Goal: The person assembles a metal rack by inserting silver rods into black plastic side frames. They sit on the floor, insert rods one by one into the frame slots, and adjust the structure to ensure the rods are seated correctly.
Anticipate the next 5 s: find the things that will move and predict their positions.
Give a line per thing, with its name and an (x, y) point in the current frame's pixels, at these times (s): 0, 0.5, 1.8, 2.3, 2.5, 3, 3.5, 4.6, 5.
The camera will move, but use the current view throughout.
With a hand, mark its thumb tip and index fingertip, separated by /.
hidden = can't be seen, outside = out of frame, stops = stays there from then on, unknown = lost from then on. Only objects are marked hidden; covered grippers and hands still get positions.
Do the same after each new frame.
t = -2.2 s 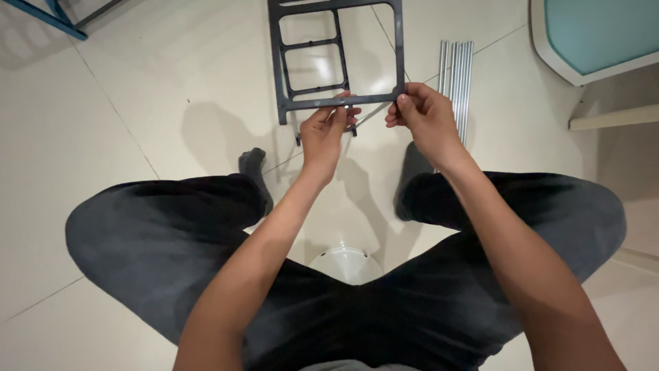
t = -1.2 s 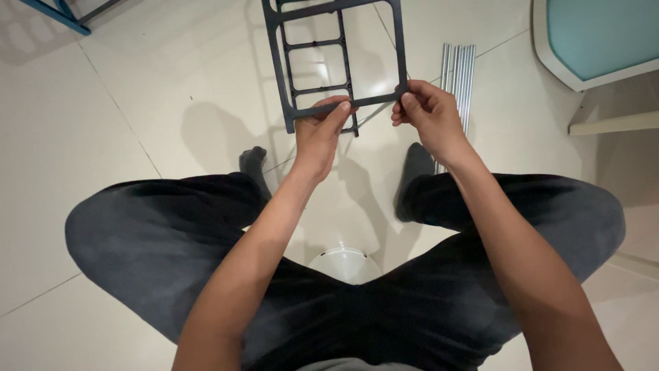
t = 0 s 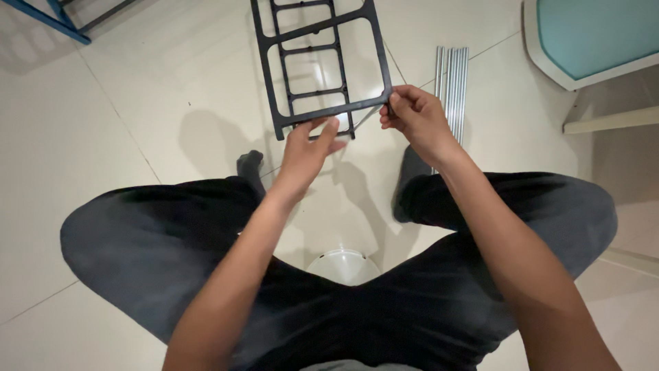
left hand: (332, 121)/(332, 117) (271, 101)/(280, 98) (279, 96)/(283, 119) (284, 99)/(283, 119) (281, 97)/(287, 110) (278, 96)/(269, 92) (280, 101)/(261, 89) (280, 100)/(263, 93) (282, 99)/(265, 93)

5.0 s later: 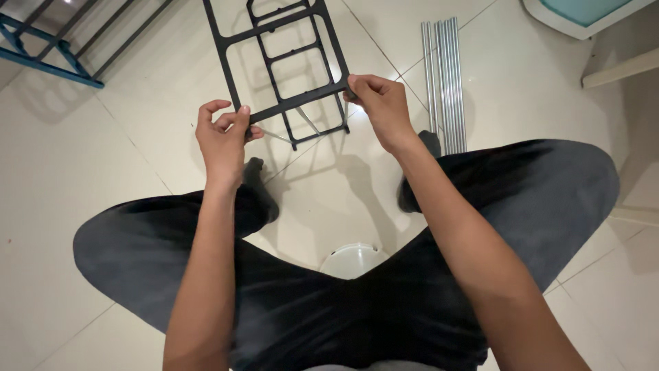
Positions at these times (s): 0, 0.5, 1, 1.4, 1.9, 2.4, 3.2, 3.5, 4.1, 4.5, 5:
black plastic side frame: (271, 28) (264, 32) (268, 36) (275, 41) (289, 45) (283, 48) (278, 57) (272, 50) (269, 40) stops
left hand: (244, 107)/(229, 105) (240, 107)/(226, 106) (244, 111)/(229, 108) (247, 110)/(228, 102) (257, 118)/(239, 99) (289, 131)/(294, 117) (294, 121)/(291, 115) (291, 121)/(297, 108) (335, 114)/(330, 105) (333, 113)/(324, 115) (332, 112)/(322, 113)
right hand: (352, 78)/(344, 83) (346, 75)/(343, 93) (354, 77)/(346, 95) (335, 114)/(335, 110) (306, 121)/(302, 114) (303, 126)/(298, 123) (304, 126)/(301, 126) (356, 109)/(355, 91) (337, 111)/(335, 105) (342, 110)/(336, 109) (341, 110)/(334, 111)

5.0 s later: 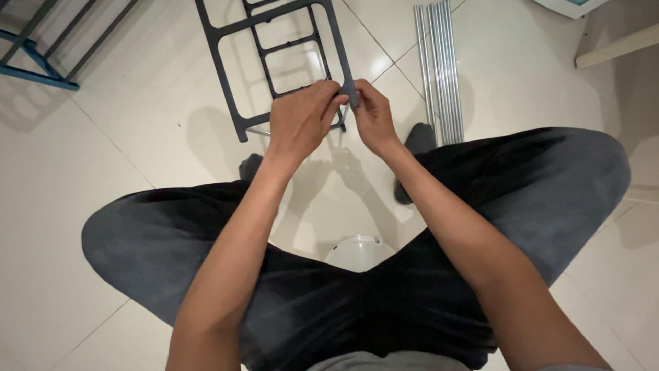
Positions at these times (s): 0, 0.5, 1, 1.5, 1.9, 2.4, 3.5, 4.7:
black plastic side frame: (272, 23) (267, 19) (275, 16) (276, 15) (275, 17) (259, 18) (265, 17) (272, 20)
black plastic side frame: (289, 46) (289, 46) (289, 46) (289, 46) (289, 46) (289, 46) (289, 46) (285, 33)
left hand: (344, 95)/(333, 96) (346, 92)/(334, 96) (351, 100)/(345, 87) (351, 104)/(347, 95) (242, 67)/(213, 45) (235, 75)/(227, 75) (236, 75)/(230, 78) (232, 81)/(229, 77)
right hand: (350, 92)/(342, 93) (351, 96)/(342, 93) (366, 41)/(341, 75) (357, 40)/(346, 75) (351, 38)/(341, 74) (329, 40)/(341, 25) (292, 27)/(293, 18) (334, 52)/(332, 53)

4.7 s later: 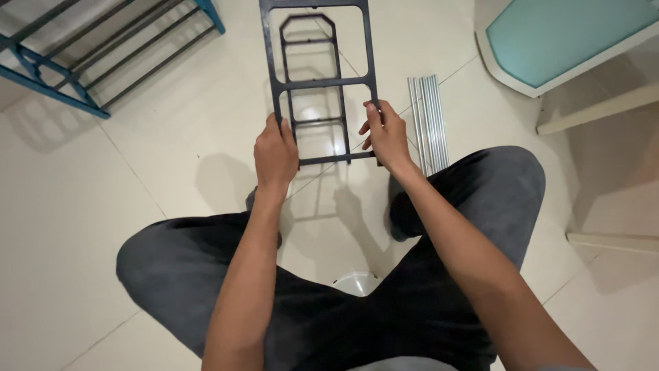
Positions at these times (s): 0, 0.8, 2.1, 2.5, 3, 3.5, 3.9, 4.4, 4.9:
black plastic side frame: (323, 78) (354, 103) (234, 112) (226, 110) (215, 93) (255, 79) (274, 140) (287, 124) (279, 114)
black plastic side frame: (314, 89) (372, 32) (392, 55) (437, 83) (405, 72) (298, 72) (272, 73) (284, 104) (275, 92)
left hand: (286, 120)/(281, 117) (292, 150)/(288, 143) (227, 144)/(212, 98) (220, 136)/(204, 95) (241, 127)/(208, 119) (314, 130)/(324, 117) (273, 112)/(284, 118) (249, 105)/(260, 109) (312, 139)/(264, 140)
right hand: (369, 105)/(364, 105) (414, 91)/(424, 74) (360, 147)/(372, 131) (397, 131)/(421, 115) (404, 92)/(407, 77) (321, 133)/(307, 102) (323, 122)/(318, 98) (382, 81)/(376, 111) (364, 77)/(366, 102)

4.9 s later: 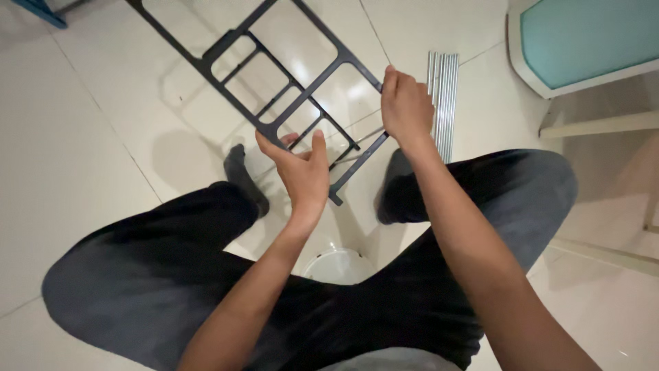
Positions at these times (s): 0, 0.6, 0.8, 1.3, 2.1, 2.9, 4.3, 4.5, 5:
black plastic side frame: (280, 98) (275, 112) (250, 84) (187, 25) (120, 58) (142, 70) (134, 87) stops
black plastic side frame: (273, 57) (261, 52) (266, 42) (355, 56) (384, 61) (403, 64) (371, 75) stops
silver metal rod: hidden hidden hidden hidden hidden hidden (452, 116) (493, 88) (304, 132)
left hand: (319, 136)/(259, 128) (304, 143)/(256, 125) (302, 142)/(257, 119) (318, 160)/(305, 147) (332, 175)/(323, 149) (329, 172)/(321, 149) (365, 177)/(364, 166) (390, 158)/(383, 136) (270, 123)/(270, 120)
right hand: (391, 64)/(387, 93) (385, 78)/(381, 81) (396, 87)/(391, 86) (387, 115)/(412, 82) (369, 120)/(378, 101) (385, 111)/(396, 93) (427, 181)/(427, 176) (435, 169)/(431, 167) (388, 171)/(384, 161)

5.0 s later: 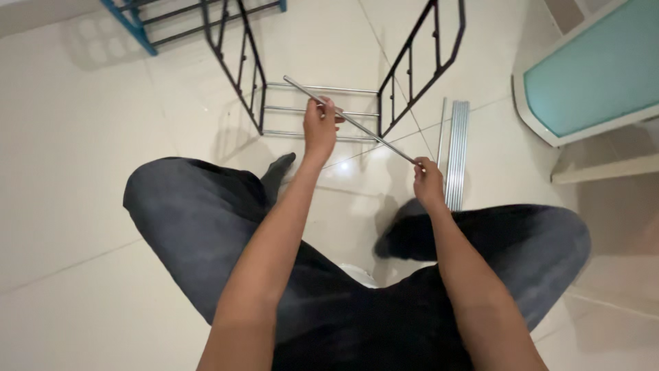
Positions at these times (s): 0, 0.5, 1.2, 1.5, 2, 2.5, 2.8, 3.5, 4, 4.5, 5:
black plastic side frame: (237, 62) (237, 62) (251, 60) (255, 61) (254, 67) (262, 72) (261, 74) (266, 63) stops
black plastic side frame: (420, 62) (420, 62) (420, 62) (420, 62) (420, 62) (420, 62) (420, 62) (420, 62) (426, 77) (431, 80) (454, 82)
silver metal rod: (352, 122) (347, 155) (351, 140) (345, 135) (349, 131) (354, 126) (359, 128) (351, 117) (341, 123) (334, 126) (333, 131)
left hand: (331, 102)/(329, 103) (315, 133)/(317, 136) (274, 127)/(262, 114) (277, 124)/(269, 115) (278, 131)/(274, 130) (285, 133)/(279, 139) (281, 136)/(283, 136) (320, 142)/(297, 127) (373, 130)/(376, 116) (369, 125)/(374, 119) (368, 128)/(375, 122)
right hand: (417, 169)/(414, 160) (337, 157)/(337, 143) (333, 137)/(329, 131) (328, 135)/(324, 128) (326, 133)/(324, 131) (326, 129)/(329, 129) (324, 128)/(329, 130) (354, 111)/(357, 106) (404, 115)/(421, 102) (414, 114)/(411, 110) (412, 118)/(408, 112)

